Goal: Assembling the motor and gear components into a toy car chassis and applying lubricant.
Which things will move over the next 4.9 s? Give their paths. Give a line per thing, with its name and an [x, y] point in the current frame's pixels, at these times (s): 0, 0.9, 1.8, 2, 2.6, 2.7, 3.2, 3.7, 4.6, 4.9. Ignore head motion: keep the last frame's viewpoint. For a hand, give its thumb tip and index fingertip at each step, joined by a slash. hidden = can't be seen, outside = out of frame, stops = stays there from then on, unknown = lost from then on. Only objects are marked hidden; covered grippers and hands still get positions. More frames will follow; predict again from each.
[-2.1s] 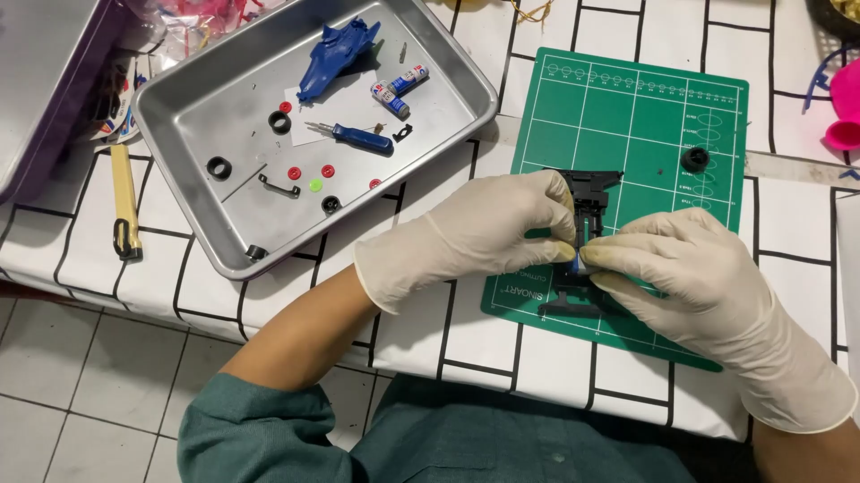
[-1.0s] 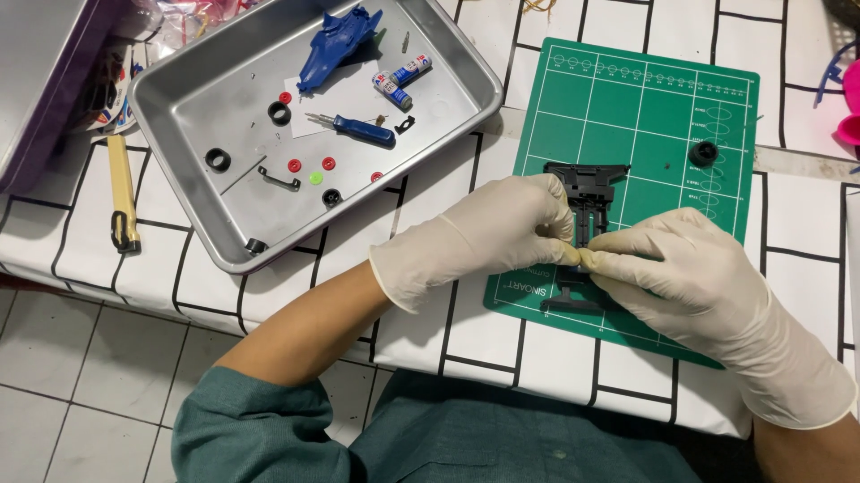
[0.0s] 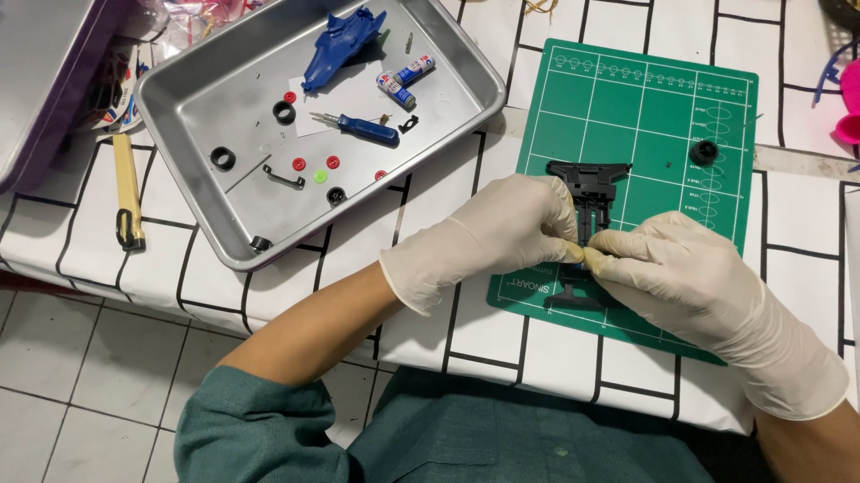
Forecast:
left hand: [577, 260]/[564, 248] [579, 262]/[562, 250] [583, 262]/[584, 246] [584, 258]/[584, 249] [585, 262]/[585, 249] [585, 262]/[586, 248] [596, 260]/[582, 234] [588, 260]/[572, 244] [586, 278]/[591, 249] [585, 274]/[584, 248]
right hand: [597, 263]/[592, 263] [596, 266]/[584, 260] [605, 260]/[593, 263] [601, 263]/[586, 252] [597, 267]/[595, 261] [596, 266]/[593, 260] [620, 241]/[620, 227] [597, 259]/[600, 249] [609, 248]/[603, 236] [597, 257]/[595, 246]

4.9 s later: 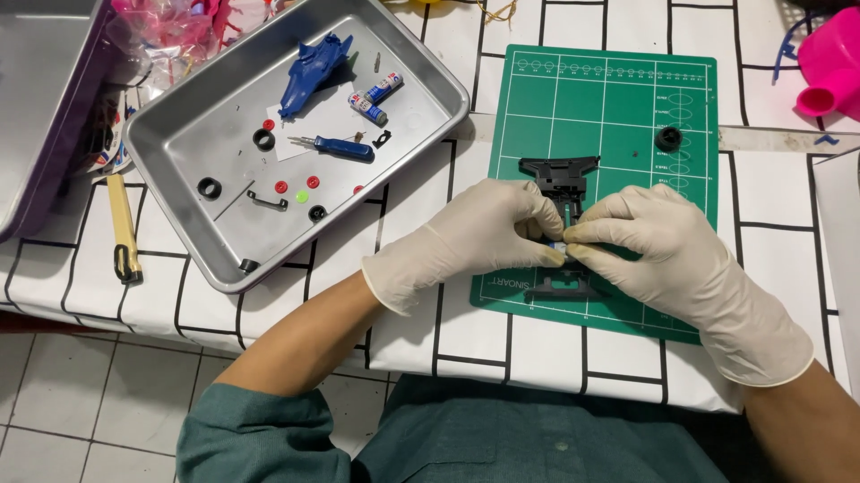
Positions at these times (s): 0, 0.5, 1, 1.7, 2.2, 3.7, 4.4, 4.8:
black wheel with metal axle: [668, 140] [668, 140] [668, 140] [668, 140] [668, 140] [658, 191] [630, 256] [622, 268]
left hand: [560, 265]/[558, 241] [561, 257]/[551, 248] [556, 248]/[551, 245] [542, 206]/[521, 205] [304, 203]/[299, 192] [570, 242]/[581, 239] [576, 259]/[594, 242] [585, 261]/[573, 256]
right hand: [573, 248]/[569, 238] [569, 244]/[565, 238] [565, 249]/[567, 243] [657, 159]/[665, 183] [650, 166]/[672, 113] [665, 196]/[653, 176] [653, 249]/[640, 229] [647, 264]/[628, 244]

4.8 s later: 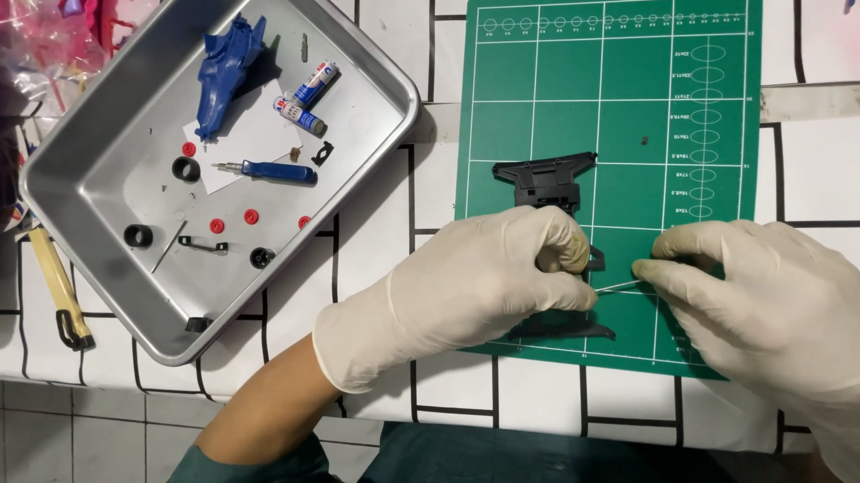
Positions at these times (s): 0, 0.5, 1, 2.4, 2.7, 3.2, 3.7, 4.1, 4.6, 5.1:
black wheel with metal axle: [632, 283] [632, 287] [630, 289] [617, 294] [616, 294] [614, 288] [615, 287] [614, 287] [609, 287] [605, 289]
left hand: [580, 306]/[567, 293] [567, 284]/[586, 291] [579, 280]/[577, 296] [544, 342]/[571, 284] [544, 341]/[568, 281] [545, 337]/[558, 288] [549, 327]/[557, 289] [554, 315]/[555, 289] [560, 327]/[553, 294] [557, 324]/[551, 293]
right hand: [662, 281]/[639, 257] [664, 285]/[639, 261] [661, 286]/[641, 265] [643, 293]/[628, 279] [643, 296]/[628, 280] [647, 285]/[629, 273] [656, 285]/[634, 272] [645, 284]/[629, 275] [641, 280]/[620, 277] [629, 292]/[609, 284]

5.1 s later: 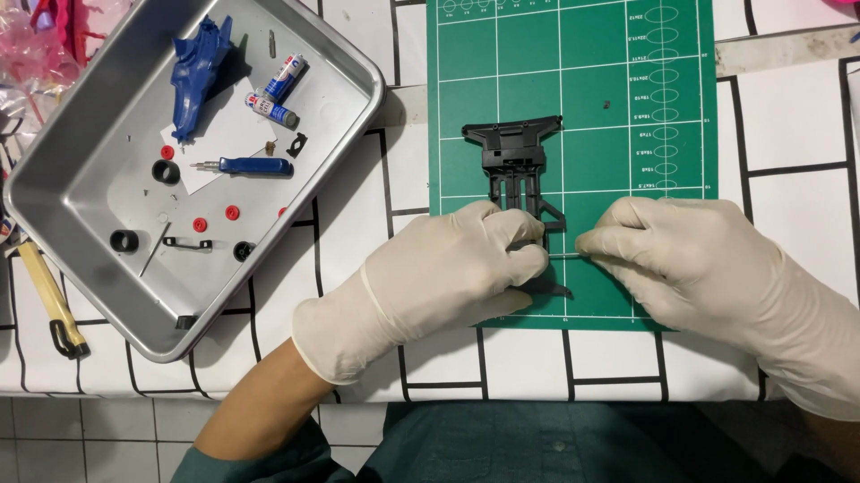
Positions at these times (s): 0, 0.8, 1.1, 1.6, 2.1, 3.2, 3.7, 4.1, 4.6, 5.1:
black toy car chassis: [519, 204] [510, 206] [511, 207] [509, 203] [508, 205] [532, 162] [531, 173] stops
black wheel with metal axle: [576, 254] [567, 256] [568, 257] [569, 250] [571, 249] [574, 239] [573, 250] [568, 256] [561, 252] [555, 250]
left hand: [530, 290]/[521, 259] [521, 291]/[514, 260] [520, 291]/[513, 260] [524, 286]/[510, 253] [499, 224]/[458, 154] [537, 229]/[523, 155] [532, 248]/[515, 162] [534, 247]/[519, 149] stops
right hand: [600, 254]/[580, 248] [593, 242]/[577, 248] [589, 254]/[574, 248] [588, 242]/[576, 241] [588, 242]/[579, 241] [593, 227]/[587, 226] [600, 241]/[588, 238] [586, 257]/[583, 245] [580, 258]/[571, 247] [571, 260]/[556, 263]

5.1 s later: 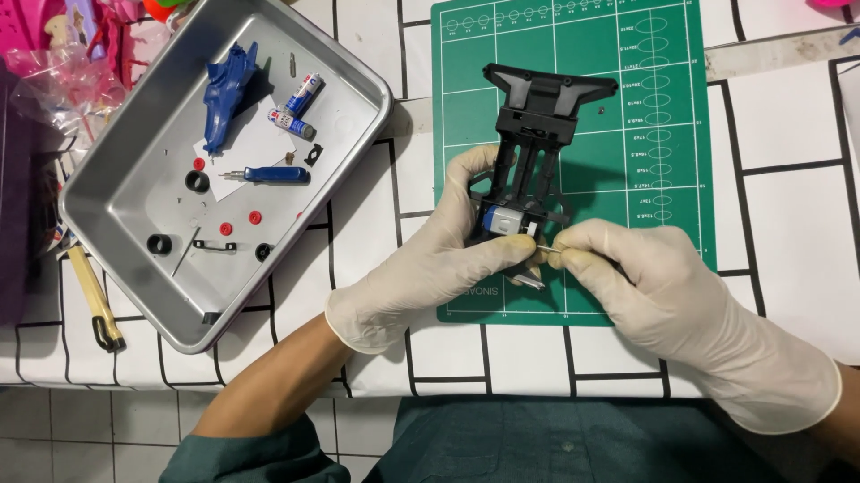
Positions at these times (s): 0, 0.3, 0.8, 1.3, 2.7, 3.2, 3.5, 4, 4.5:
black toy car chassis: [527, 173] [529, 174] [524, 170] [532, 171] [507, 155] [514, 161] [520, 168] [523, 169] [530, 171]
black wheel with metal axle: [554, 250] [553, 251] [547, 247] [562, 244] [559, 223] [556, 226] [557, 231] stops
left hand: [529, 244]/[514, 160] [530, 249]/[517, 162] [527, 242]/[511, 158] [519, 241]/[520, 155] [521, 228]/[493, 148] [523, 235]/[494, 151] [529, 239]/[503, 153] [534, 242]/[504, 157] [540, 245]/[518, 159]
right hand: [568, 258]/[555, 262] [569, 262]/[559, 252] [560, 257]/[550, 261] [573, 247]/[564, 236] [583, 236]/[562, 221] [574, 229]/[564, 216] [571, 234]/[568, 221] [566, 236]/[563, 223] [569, 233]/[558, 225]

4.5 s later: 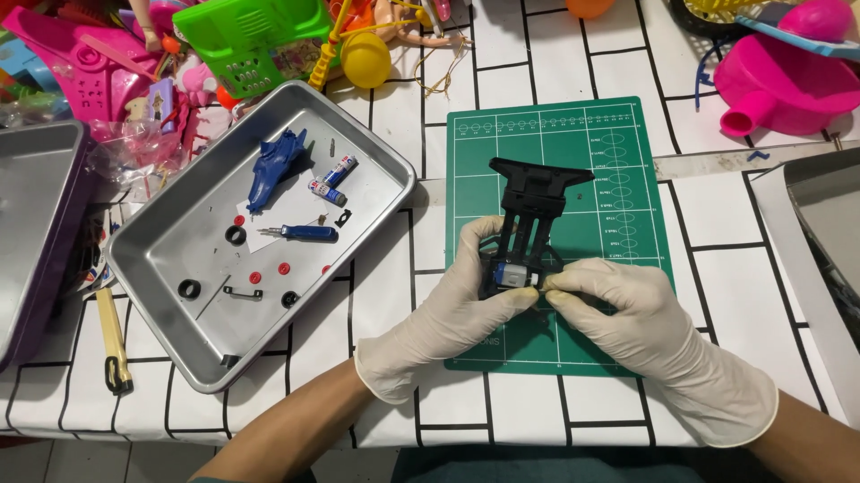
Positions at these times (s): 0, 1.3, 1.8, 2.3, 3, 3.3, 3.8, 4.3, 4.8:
black wheel with metal axle: [548, 291] [569, 276] [565, 281] [559, 283] [557, 285] [557, 284] [560, 278] [557, 279] [550, 283]
left hand: [535, 298]/[516, 229] [527, 283]/[499, 218] [526, 284]/[502, 220] [529, 290]/[506, 223] stops
right hand: [557, 291]/[548, 283] [566, 297]/[561, 260] [564, 297]/[558, 270] [557, 301]/[554, 276] [553, 303]/[551, 275] [553, 302]/[551, 272] [557, 300]/[557, 263] [560, 299]/[557, 259] [551, 302]/[553, 273]

